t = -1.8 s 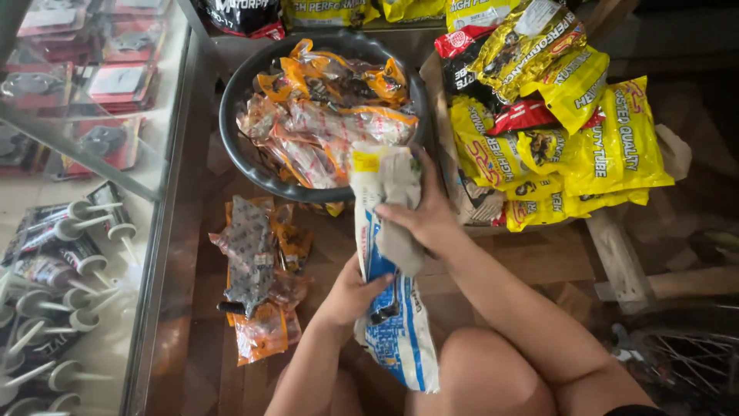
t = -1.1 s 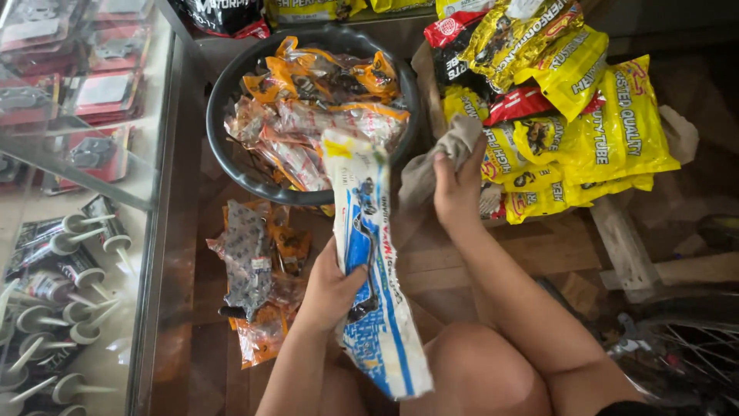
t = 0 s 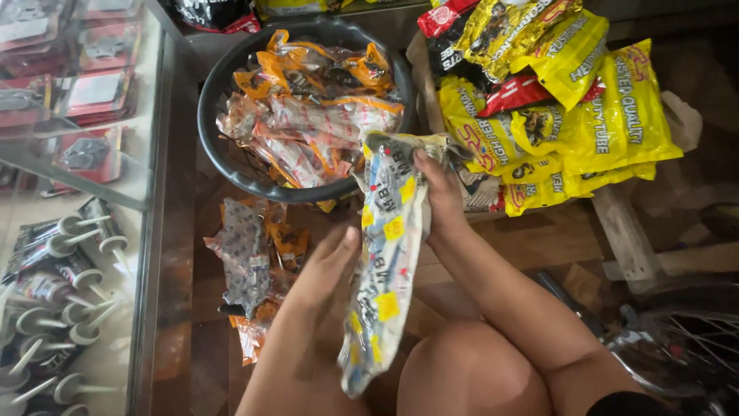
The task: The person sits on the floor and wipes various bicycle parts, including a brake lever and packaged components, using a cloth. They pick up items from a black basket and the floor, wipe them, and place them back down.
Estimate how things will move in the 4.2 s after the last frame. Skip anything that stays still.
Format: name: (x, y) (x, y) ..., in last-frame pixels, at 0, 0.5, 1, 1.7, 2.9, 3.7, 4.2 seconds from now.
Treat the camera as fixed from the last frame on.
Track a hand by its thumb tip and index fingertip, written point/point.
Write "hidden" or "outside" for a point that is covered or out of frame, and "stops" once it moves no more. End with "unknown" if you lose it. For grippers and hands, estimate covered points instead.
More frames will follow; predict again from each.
white, blue and yellow parts packet: (385, 254) (380, 262) (384, 256) (371, 219) (303, 214) (315, 201) (310, 205)
grey cloth: (445, 156) (445, 164) (401, 170) (335, 237) (440, 172) (460, 147) (451, 157)
left hand: (362, 233)/(361, 224) (381, 290)/(375, 282) (372, 303)/(369, 281) (363, 242)/(360, 229) (269, 193)/(272, 184) (271, 207)/(291, 193) (274, 210)/(286, 207)
right hand: (412, 159)/(408, 159) (419, 157)/(446, 141) (397, 198)/(402, 135) (352, 249)/(327, 197) (412, 199)/(426, 154) (417, 139)/(437, 143) (385, 185)/(396, 170)

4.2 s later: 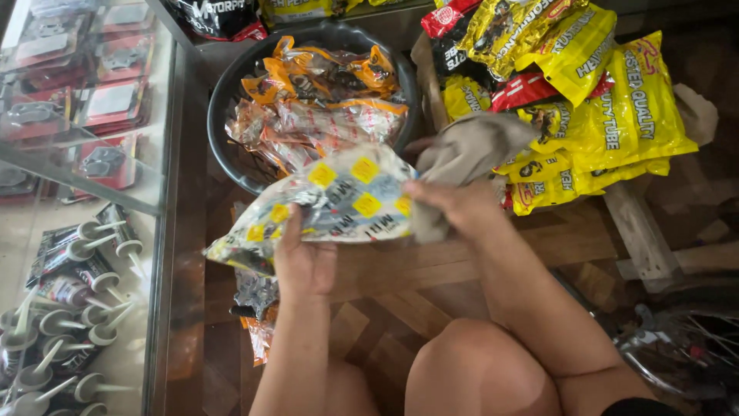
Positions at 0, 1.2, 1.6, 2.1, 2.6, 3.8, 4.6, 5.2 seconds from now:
white, blue and yellow parts packet: (326, 203) (381, 258) (385, 246) (368, 249) (376, 262) (391, 252) (268, 240) (266, 244)
grey cloth: (468, 156) (408, 183) (427, 170) (463, 150) (393, 176) (452, 142) (353, 209) (351, 260)
left hand: (291, 208)/(303, 205) (368, 239)/(380, 264) (399, 257)/(388, 251) (369, 245)/(370, 240) (379, 266)/(379, 264) (397, 269)/(394, 267) (268, 243)/(259, 231) (256, 239)/(237, 233)
right hand: (401, 184)/(412, 170) (390, 191)/(384, 196) (391, 184)/(404, 171) (438, 164)/(467, 136) (401, 195)/(410, 168) (442, 150)/(446, 141) (360, 265)/(344, 251) (368, 298)/(334, 237)

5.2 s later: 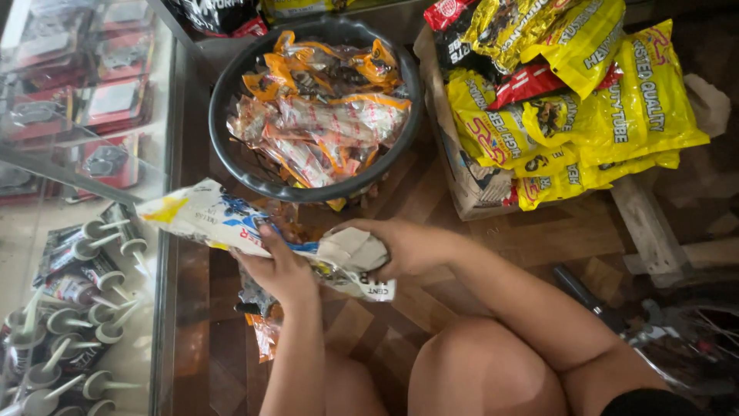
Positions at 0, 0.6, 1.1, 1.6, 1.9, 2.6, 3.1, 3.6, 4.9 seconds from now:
white, blue and yellow parts packet: (263, 235) (265, 274) (286, 299) (308, 302) stops
grey cloth: (352, 250) (380, 191) (377, 192) (438, 144) (502, 122) (502, 116) (462, 133) (448, 141) (476, 142)
round black basket: (316, 110) (316, 110) (316, 110) (316, 110) (316, 110) (345, 68) (370, 93) (382, 94) (404, 114)
left hand: (254, 229)/(234, 223) (279, 292)/(272, 268) (300, 311)/(301, 281) (336, 231)/(335, 214) (370, 148)/(368, 124) (413, 162)/(403, 134) (392, 216)/(389, 201) (362, 144)/(358, 131) (445, 171)/(454, 140)
right hand: (370, 289)/(333, 226) (383, 228)/(378, 177) (381, 226)/(373, 177) (406, 158)/(425, 156) (466, 125)/(469, 135) (476, 111)/(483, 120) (443, 150)/(445, 139) (418, 154)/(435, 147) (438, 169)/(456, 145)

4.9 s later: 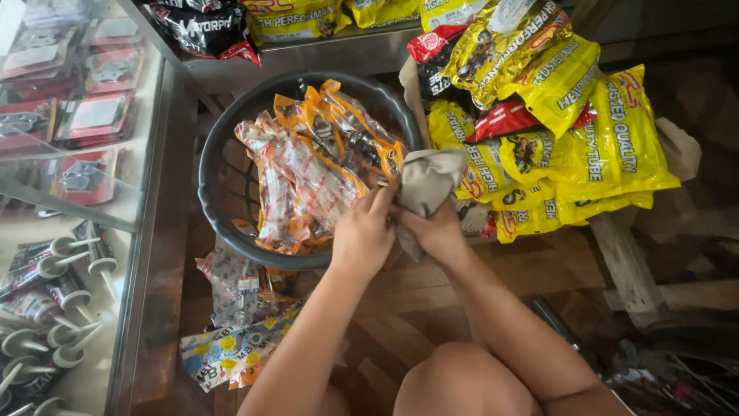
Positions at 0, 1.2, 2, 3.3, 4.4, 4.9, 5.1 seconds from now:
grey cloth: (427, 185) (413, 188) (399, 174) (401, 152) (418, 157) stops
round black basket: (312, 171) (326, 180) (311, 171) (318, 161) (322, 163) (330, 167) (330, 166)
orange and clear brake lever packet: (327, 188) (327, 188) (327, 188) (327, 188) (327, 188) (344, 185) (309, 196)
left hand: (391, 215)/(397, 185) (384, 213)/(381, 212) (365, 192)/(368, 191) (251, 299)/(245, 299) (355, 218)/(377, 187) (369, 196)/(377, 185) (317, 172)/(316, 168)
right hand: (387, 212)/(410, 186) (402, 218)/(394, 204) (364, 201)/(382, 170) (372, 179)/(384, 156) (434, 125)/(422, 124) (453, 127)/(434, 125) (452, 124)/(433, 124)

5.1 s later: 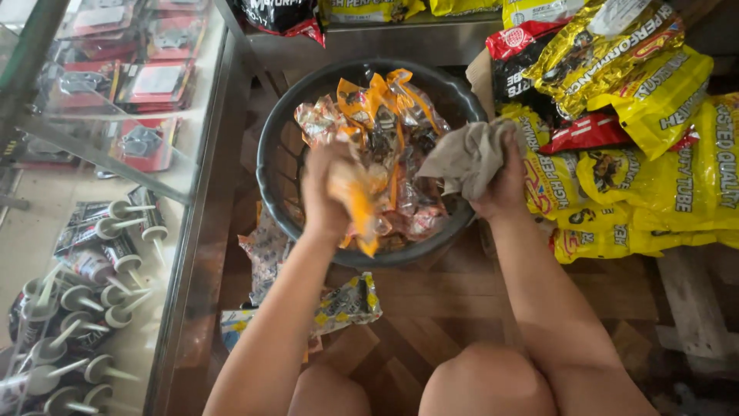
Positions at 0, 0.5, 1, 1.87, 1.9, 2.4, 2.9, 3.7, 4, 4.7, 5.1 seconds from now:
grey cloth: (469, 158) (381, 193) (416, 176) (470, 155) (461, 160) (447, 169) (353, 231) (494, 143) (469, 160) (529, 147) (464, 177)
orange and clear brake lever packet: (352, 199) (299, 211) (280, 207) (297, 195) (310, 193) (367, 209) (391, 252) (394, 260) (408, 249) (404, 253) (417, 267)
left hand: (361, 170)/(360, 166) (363, 170)/(345, 170) (355, 178)/(339, 182) (335, 213)/(341, 200) (350, 218)/(350, 206) (380, 256)/(367, 236) (385, 270)/(385, 260) (376, 286)/(373, 248) (389, 285)/(388, 262) (371, 289)/(369, 261) (380, 294)/(379, 265)
right hand: (513, 129)/(491, 127) (380, 216)/(367, 212) (396, 170)/(397, 183) (448, 156)/(449, 162) (432, 169)/(430, 173) (395, 195)/(415, 158) (352, 240)/(335, 183) (463, 171)/(459, 162) (423, 201)/(439, 141) (506, 183)/(499, 172) (444, 188)/(467, 160)

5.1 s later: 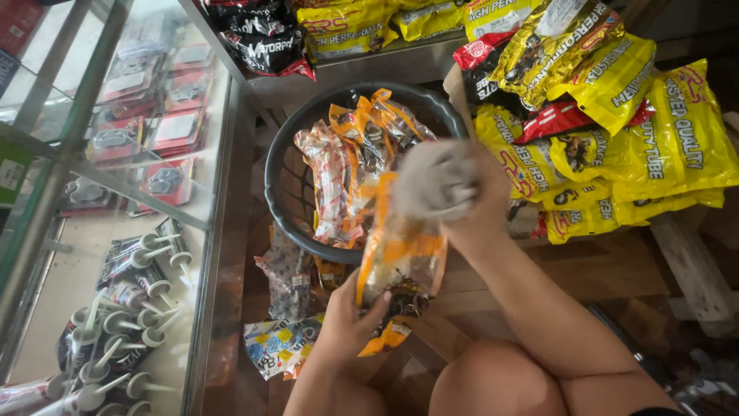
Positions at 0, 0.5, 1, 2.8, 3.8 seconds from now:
grey cloth: (436, 180) (334, 305) (495, 152) (420, 183) (391, 335)
orange and clear brake lever packet: (402, 254) (330, 199) (349, 219) (227, 195) (313, 197)
left hand: (385, 298)/(382, 273) (364, 277)/(348, 238) (350, 269)/(339, 240) (219, 228)/(232, 199) (261, 281)/(314, 229)
right hand: (423, 192)/(435, 165) (357, 306)/(298, 273) (480, 166)/(474, 148) (420, 171)/(408, 174) (343, 304)/(350, 309)

